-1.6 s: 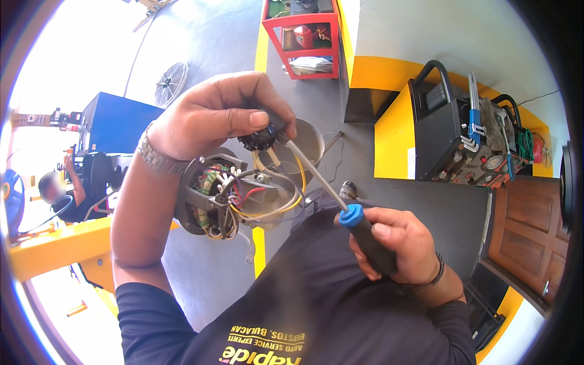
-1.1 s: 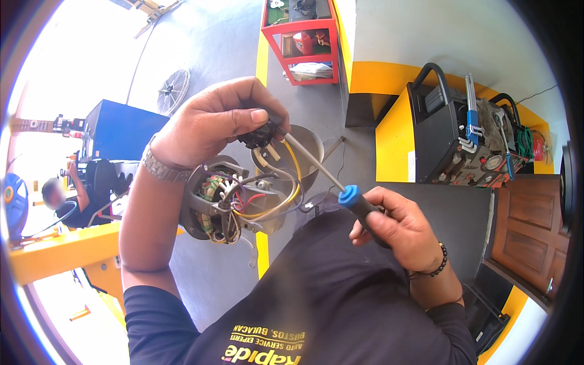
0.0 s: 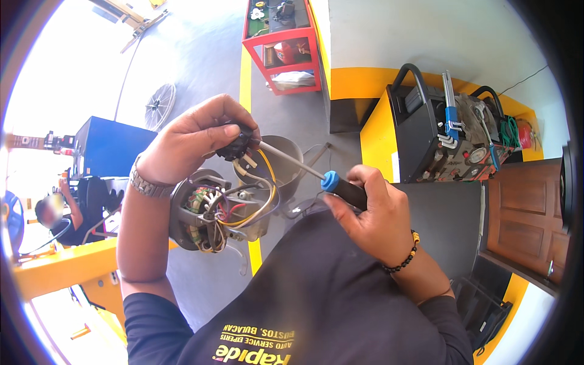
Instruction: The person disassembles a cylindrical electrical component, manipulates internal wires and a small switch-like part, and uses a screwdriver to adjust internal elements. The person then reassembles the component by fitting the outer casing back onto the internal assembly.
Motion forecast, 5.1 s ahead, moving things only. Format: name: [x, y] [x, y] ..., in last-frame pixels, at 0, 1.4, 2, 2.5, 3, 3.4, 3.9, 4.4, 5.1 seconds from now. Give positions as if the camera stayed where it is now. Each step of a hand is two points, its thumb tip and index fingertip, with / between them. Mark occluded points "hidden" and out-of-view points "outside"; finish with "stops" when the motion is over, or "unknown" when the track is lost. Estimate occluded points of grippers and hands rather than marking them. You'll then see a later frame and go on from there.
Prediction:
blue and black screwdriver: [319, 175] [315, 175] [313, 179] [317, 176] [318, 178] [285, 121] [331, 113] [482, 127] [475, 117]
black rotary switch with wires: [234, 147] [235, 146] [232, 150] [235, 151] [234, 151] [243, 154] [238, 148] [227, 159] [233, 155]
black control knob: [244, 131] [245, 130] [241, 134] [243, 134] [244, 135] [252, 139] [291, 123] [472, 126] hidden
left hand: [233, 126]/[250, 125] [236, 122]/[249, 124] [237, 135]/[247, 131] [236, 137]/[247, 130] [237, 136]/[247, 128] [251, 144]/[257, 122] [236, 168]/[256, 129] [205, 176]/[241, 140] [209, 170]/[240, 139]
right hand: [337, 198]/[350, 179] [322, 195]/[336, 169] [320, 203]/[333, 175] [324, 197]/[335, 170] [323, 195]/[334, 170] [267, 160]/[273, 139] [307, 134]/[308, 126] [470, 127]/[477, 131] [475, 129]/[480, 117]

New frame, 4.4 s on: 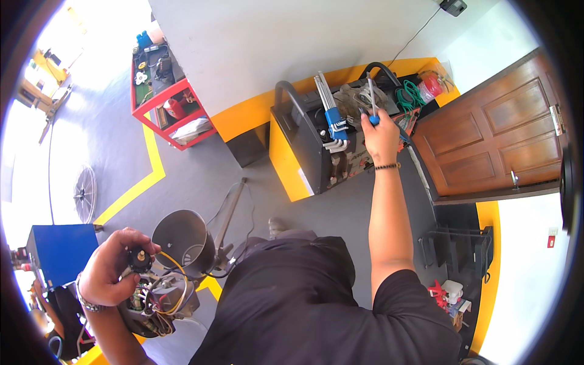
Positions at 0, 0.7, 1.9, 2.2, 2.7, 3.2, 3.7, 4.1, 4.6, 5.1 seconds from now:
blue and black screwdriver: [373, 109] [364, 102] [366, 108] stops
black rotary switch with wires: [140, 259] [142, 254] [151, 263] [147, 263] [140, 270] [143, 266] [204, 274] [217, 278] [231, 292] [221, 290]
grey cylindrical motor casing: [184, 241] [184, 241] [184, 241] [184, 241] [184, 241] [214, 242] [218, 270] [220, 285] [237, 260] [245, 277]
small silver nut: hidden hidden [361, 116] [384, 108] [194, 228] [248, 275] [238, 330] [263, 340] hidden hidden
left hand: [131, 278]/[142, 241] [132, 272]/[141, 239] [146, 280]/[154, 253] [145, 280]/[152, 251] [133, 294]/[144, 261] [142, 290]/[152, 251] [194, 282]/[186, 222] [204, 284]/[208, 233] [224, 302]/[241, 269] [215, 303]/[215, 247]
right hand: [362, 115]/[371, 115] [369, 113]/[370, 99] [358, 116]/[361, 115] [384, 112]/[384, 110] [201, 227]/[200, 226] [247, 264]/[245, 270] [247, 318]/[243, 320] [268, 328]/[265, 333] [247, 192]/[238, 202] [241, 210]/[229, 222]

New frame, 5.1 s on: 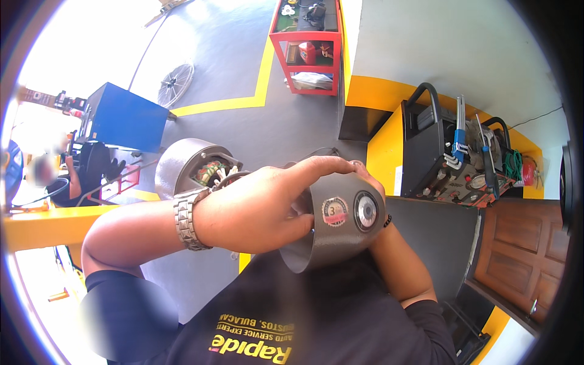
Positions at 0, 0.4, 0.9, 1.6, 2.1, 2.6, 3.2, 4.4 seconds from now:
black rotary switch with wires: [320, 210] [315, 203] [334, 193] hidden hidden hidden hidden [309, 234]
grey cylindrical motor casing: [334, 217] [337, 218] [333, 212] [328, 207] [317, 220] [313, 217] [314, 209] [305, 213]
small silver nut: hidden hidden hidden [365, 162] [370, 180] [371, 180] [375, 172] [357, 164]
left hand: [301, 221]/[341, 169] [285, 209]/[315, 174] [281, 264]/[292, 230] [320, 228]/[329, 198] [259, 238]/[304, 206] [279, 257]/[305, 213] [285, 251]/[308, 209] [279, 232]/[293, 207]
right hand: [351, 163]/[334, 166] [362, 163]/[355, 165] [374, 164]/[367, 168] [373, 160]/[366, 159] [378, 177]/[369, 176] [378, 180]/[371, 178] [381, 171]/[373, 170] [362, 164]/[355, 161]

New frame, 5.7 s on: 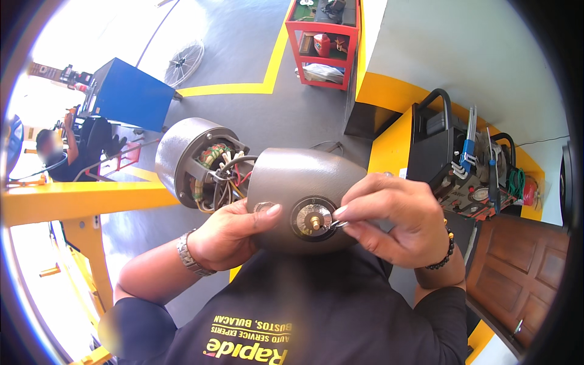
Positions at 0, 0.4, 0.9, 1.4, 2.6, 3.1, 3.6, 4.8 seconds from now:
black rotary switch with wires: [315, 222] [317, 222] [319, 221] [314, 222] [316, 227] [313, 228] [288, 229] [318, 212]
small silver nut: [338, 224] [313, 214] [318, 221] [315, 222] [316, 226] [314, 227] [288, 229] [318, 212]
left hand: [278, 207]/[300, 193] [278, 203]/[301, 192] [277, 208]/[299, 194] [273, 210]/[295, 198] [272, 214]/[294, 202] [270, 214]/[291, 202] [252, 215]/[273, 198] [275, 193]/[296, 178]
right hand: [349, 222]/[345, 214] [334, 230]/[321, 208] [329, 233]/[325, 209] [322, 233]/[320, 215] [322, 238]/[323, 216] [322, 239]/[320, 218] [459, 184]/[462, 176] [494, 164]/[497, 157]

